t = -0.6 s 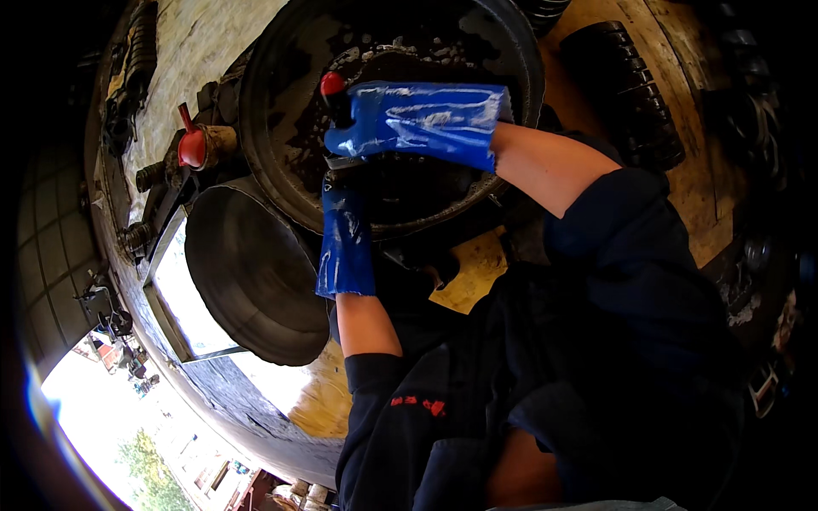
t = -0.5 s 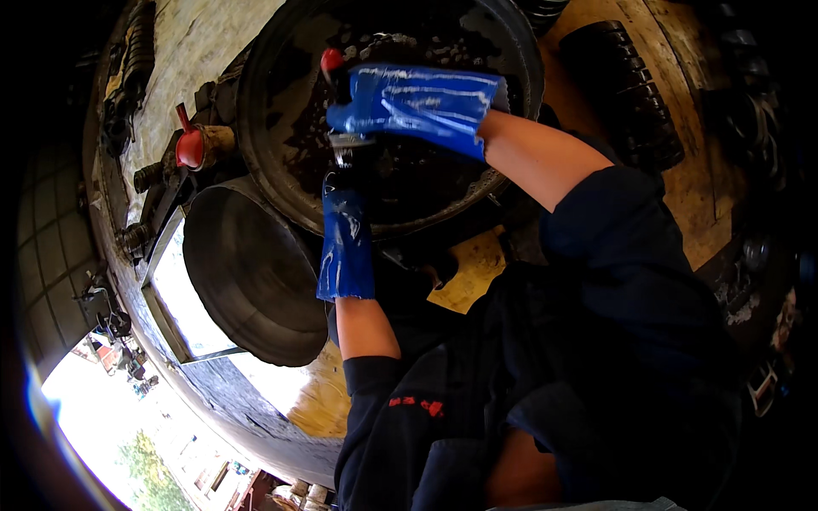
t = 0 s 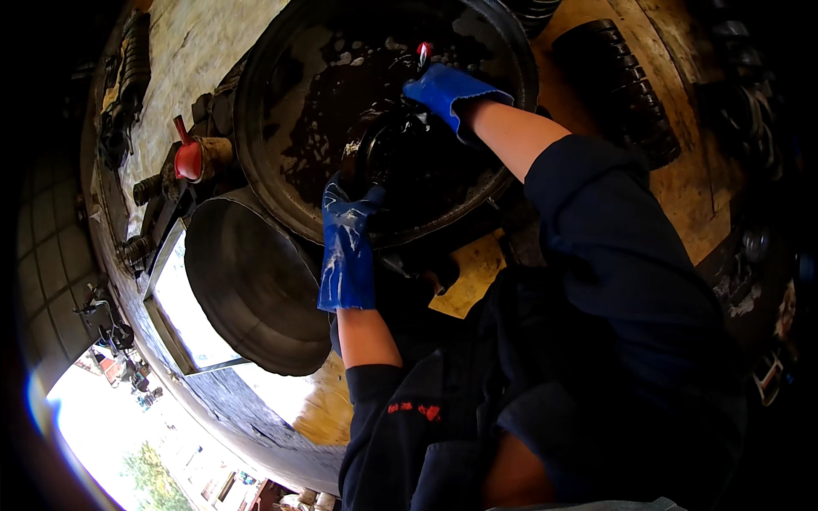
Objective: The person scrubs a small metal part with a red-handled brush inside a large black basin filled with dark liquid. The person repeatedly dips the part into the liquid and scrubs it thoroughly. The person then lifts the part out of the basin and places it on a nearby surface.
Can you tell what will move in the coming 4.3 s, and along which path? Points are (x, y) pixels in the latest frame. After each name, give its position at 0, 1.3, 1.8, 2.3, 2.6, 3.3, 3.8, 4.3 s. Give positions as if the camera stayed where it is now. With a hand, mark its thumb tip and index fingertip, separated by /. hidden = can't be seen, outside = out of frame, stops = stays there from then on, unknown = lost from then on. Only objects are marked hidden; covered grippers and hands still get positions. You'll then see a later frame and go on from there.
red-handled brush: (419, 83) (368, 144) (394, 124) (401, 132) (434, 88) (427, 80) (421, 73) (421, 73)
round metal part: (372, 151) (350, 151) (369, 143) (359, 145) (363, 146) (390, 147) (391, 176) (437, 198)
left hand: (382, 186)/(356, 168) (364, 175)/(352, 165) (362, 174)/(345, 168) (363, 152)/(355, 158) (381, 156)/(378, 154) (382, 141)/(388, 137) (371, 171)/(365, 150) (425, 210)/(402, 182)
right hand: (405, 89)/(415, 91) (372, 145)/(366, 135) (386, 152)/(396, 145) (406, 151)/(387, 154) (428, 97)/(445, 94) (393, 124)/(411, 135) (364, 121)/(376, 149) (426, 152)/(389, 152)

